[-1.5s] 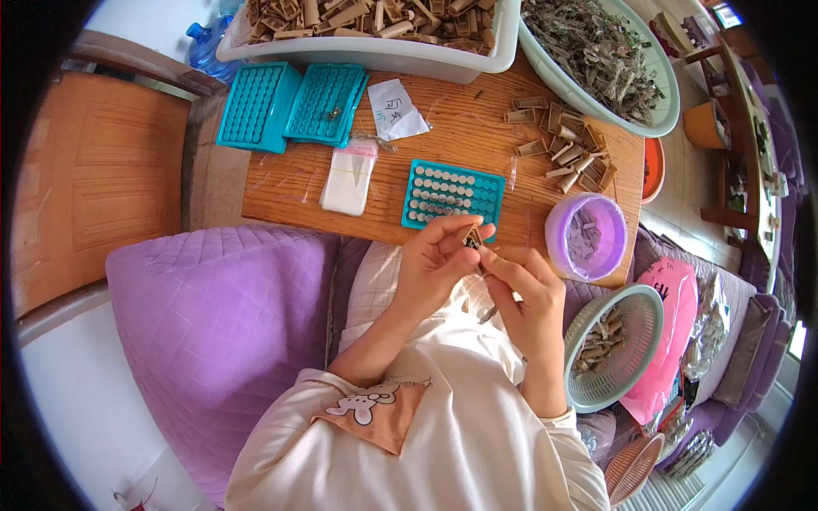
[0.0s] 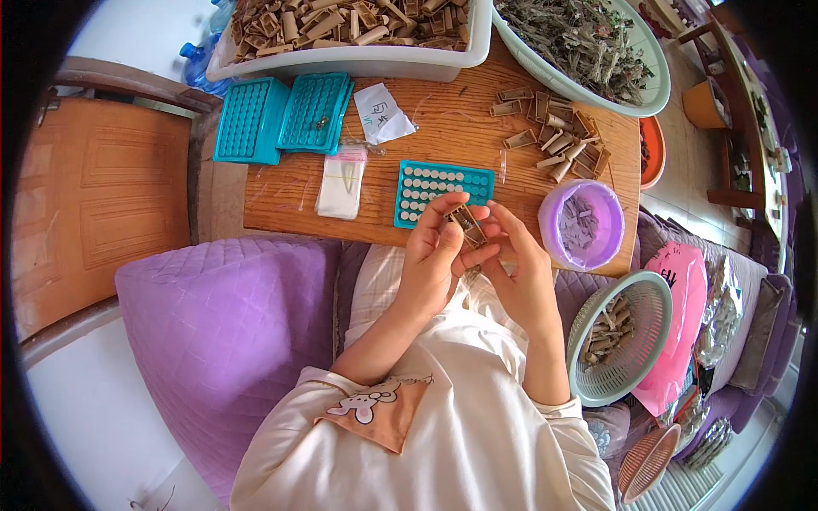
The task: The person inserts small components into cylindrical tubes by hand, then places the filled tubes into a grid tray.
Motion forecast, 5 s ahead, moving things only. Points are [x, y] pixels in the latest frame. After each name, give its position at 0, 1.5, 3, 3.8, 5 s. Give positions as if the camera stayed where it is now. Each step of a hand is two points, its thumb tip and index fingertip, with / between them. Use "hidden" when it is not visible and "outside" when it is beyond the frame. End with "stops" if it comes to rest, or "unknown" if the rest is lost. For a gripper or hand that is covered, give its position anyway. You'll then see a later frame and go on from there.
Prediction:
brown plastic half-tube shell: [467, 226] [419, 242] [429, 256] [431, 260] [455, 264]
small circuit board with LED wire: [467, 226] [419, 239] [429, 251] [432, 255] [457, 259]
silver button batteries: hidden hidden hidden [453, 246] [462, 263]
left hand: [454, 221]/[462, 196] [415, 239]/[420, 216] [427, 247]/[441, 236] [428, 251]/[442, 239] [455, 263]/[468, 243]
right hand: [490, 258]/[495, 209] [475, 180]/[474, 173] [456, 246]/[451, 235] [462, 246]/[466, 235] [470, 269]/[472, 259]

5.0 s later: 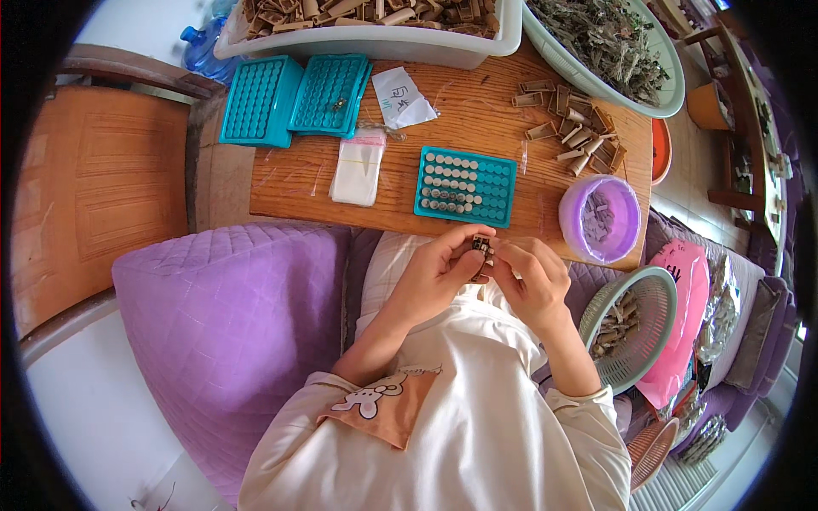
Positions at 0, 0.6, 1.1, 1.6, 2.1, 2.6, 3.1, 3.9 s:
brown plastic half-tube shell: [481, 254] [493, 255] [496, 262] [479, 262] [468, 223] [479, 223] [493, 241] [446, 235]
brown plastic half-tube cover: [541, 132] [541, 132] [541, 132] [549, 132] [559, 133] [496, 240] [505, 243] [450, 233]
small circuit board with LED wire: [482, 249] [494, 251] [496, 260] [482, 257] [468, 218] hidden hidden hidden
silver button batteries: [488, 253] [500, 251] [498, 261] [486, 255] [470, 214] hidden hidden hidden
left hand: [481, 253]/[492, 232] [493, 259]/[502, 233] [494, 271]/[500, 249] [484, 256]/[501, 244] [454, 216]/[465, 188] [475, 241]/[479, 198] [499, 267]/[498, 213] [435, 239]/[461, 207]
right hand: [496, 259]/[500, 249] [513, 253]/[519, 238] [514, 268]/[517, 243] [524, 136]/[525, 119] [547, 163]/[562, 160] [498, 267]/[514, 233] [496, 265]/[513, 241] [546, 252]/[549, 228]

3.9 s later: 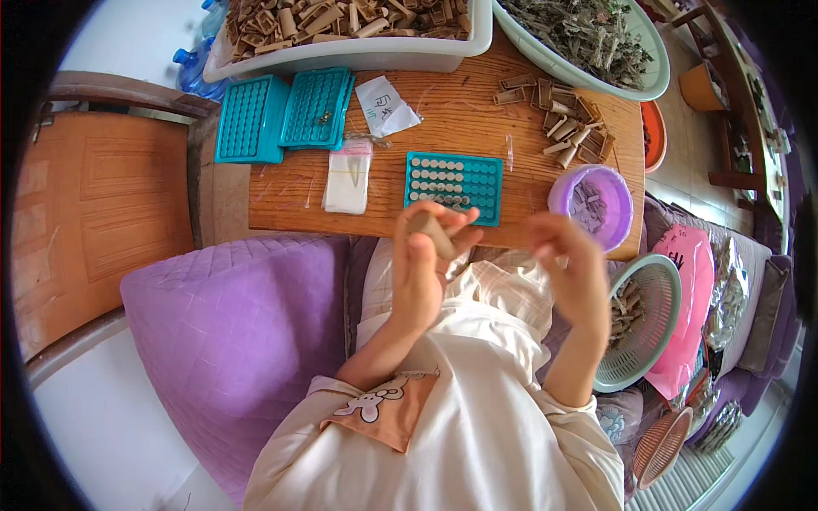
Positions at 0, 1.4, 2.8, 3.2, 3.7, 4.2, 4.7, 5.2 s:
brown plastic half-tube shell: [431, 235] [470, 230] [504, 255] [504, 259] [496, 254] [479, 262] [534, 273] hidden
brown plastic half-tube cover: [435, 233] [472, 230] [507, 255] [507, 259] [499, 254] [480, 265] [537, 276] hidden
clear plastic pull tab: hidden [532, 216] [527, 243] [523, 243] [515, 242] hidden hidden hidden
left hand: [418, 240]/[446, 207] [441, 214]/[479, 211] [495, 236]/[517, 222] [495, 239]/[520, 231] [493, 236]/[508, 227] [456, 268]/[475, 232] [474, 277]/[492, 237] [438, 18]/[429, 15]
right hand: [537, 247]/[538, 223] [547, 219]/[541, 200] [538, 242]/[543, 235] [532, 247]/[538, 242] [523, 246]/[524, 238] [522, 286]/[521, 254] [552, 296]/[557, 280] [648, 311]/[651, 314]

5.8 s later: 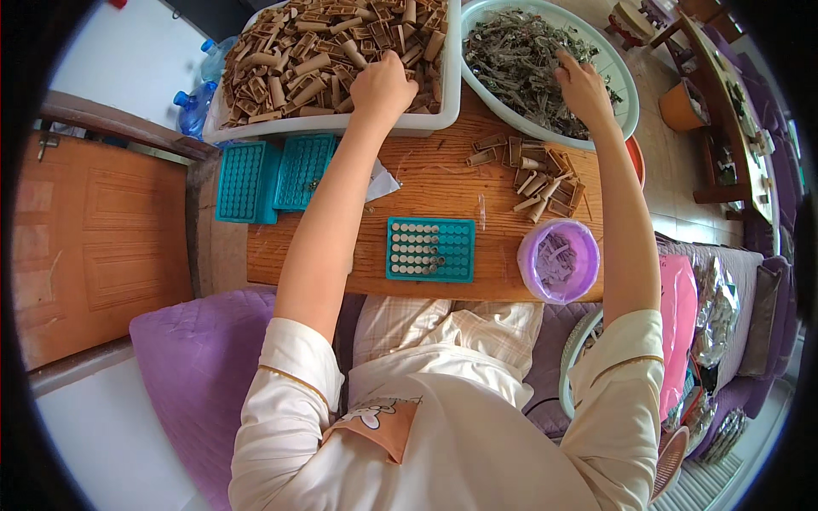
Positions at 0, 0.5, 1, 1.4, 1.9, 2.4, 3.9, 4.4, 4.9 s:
brown plastic half-tube shell: hidden [412, 155] [450, 287] [434, 303] [426, 314] [426, 326] hidden [405, 296] [438, 295]
small circuit board with LED wire: hidden [626, 82] [505, 264] [480, 290] [471, 302] [465, 306] [465, 296] [457, 285] [456, 301]
left hand: [411, 83]/[390, 66] [427, 156]/[429, 138] [493, 286]/[488, 267] [471, 296]/[464, 294] [465, 309]/[457, 308] [482, 339]/[447, 316] [471, 310]/[444, 316] [426, 287]/[436, 273] [447, 319]/[434, 257]
right hand: [561, 69]/[564, 59] [618, 88]/[626, 82] [495, 284]/[515, 271] [475, 305]/[492, 288] [476, 314]/[483, 302] [470, 310]/[481, 305] [459, 300]/[472, 297] [451, 292]/[450, 274] [460, 307]/[470, 300]

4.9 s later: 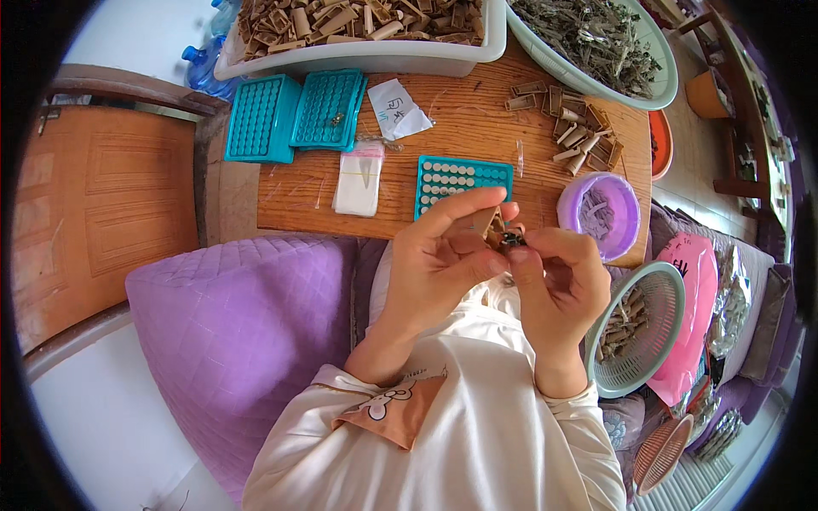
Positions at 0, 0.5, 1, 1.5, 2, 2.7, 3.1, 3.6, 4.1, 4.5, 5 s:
brown plastic half-tube shell: [493, 230] [491, 244] [509, 252] [483, 226] [477, 230] [480, 243] [483, 246] [493, 254] [496, 262] [481, 266] [462, 270]
small circuit board with LED wire: [513, 239] [508, 261] [528, 264] [486, 237] [480, 236] [481, 243] [486, 248] [511, 264] [514, 265] [529, 258] [513, 257]
left hand: [501, 259]/[490, 186] [506, 298]/[497, 216] [518, 301]/[514, 224] [491, 263]/[484, 193] [456, 248]/[493, 193] [459, 246]/[497, 213] [474, 263]/[498, 218] [518, 304]/[505, 219] [522, 301]/[513, 232] [491, 252]/[494, 239] [500, 261]/[498, 256]
right hand: [516, 247]/[531, 237] [510, 272]/[529, 267] [523, 270]/[545, 266] [493, 266]/[499, 244] [490, 260]/[483, 246] [482, 274]/[497, 259] [485, 274]/[499, 264] [514, 282]/[526, 265] [522, 270]/[526, 258] [533, 265]/[536, 253] [517, 266]/[527, 257]

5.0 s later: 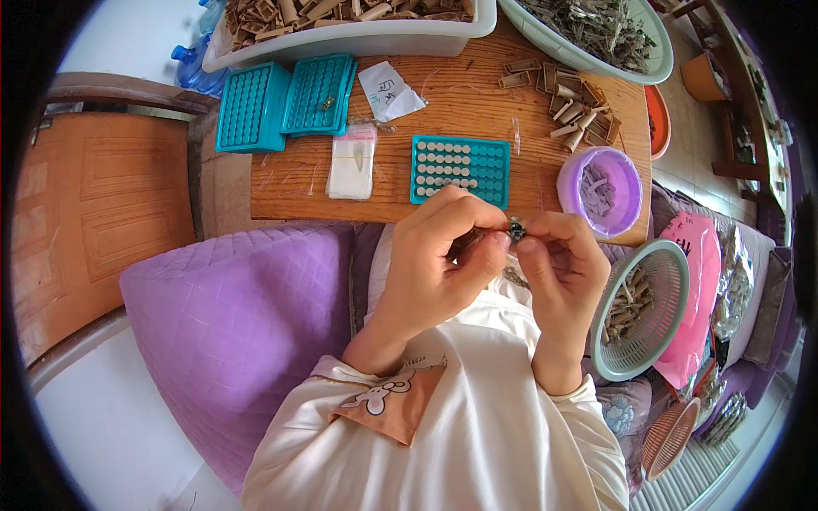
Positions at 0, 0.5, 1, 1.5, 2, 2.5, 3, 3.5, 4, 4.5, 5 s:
small circuit board with LED wire: [514, 230] [516, 229] [510, 241] [519, 242] [519, 230] [514, 226] [508, 225] [509, 223] [503, 210] [607, 44] hidden
left hand: [500, 234]/[497, 229] [500, 239]/[496, 234] [496, 244]/[489, 253] [505, 242]/[498, 244] [513, 239]/[497, 237] [538, 251]/[490, 241] [528, 247]/[485, 237] [523, 236]/[482, 240] [513, 219]/[476, 227] [419, 166]/[413, 173] [447, 187]/[439, 182]
right hand: [519, 239]/[528, 229] [511, 244]/[525, 229] [531, 247]/[523, 236] [533, 247]/[531, 234] [516, 240]/[527, 231] [519, 241]/[523, 229] [512, 239]/[520, 229] [506, 236]/[513, 235] [496, 220]/[505, 229] [601, 57]/[599, 65] outside

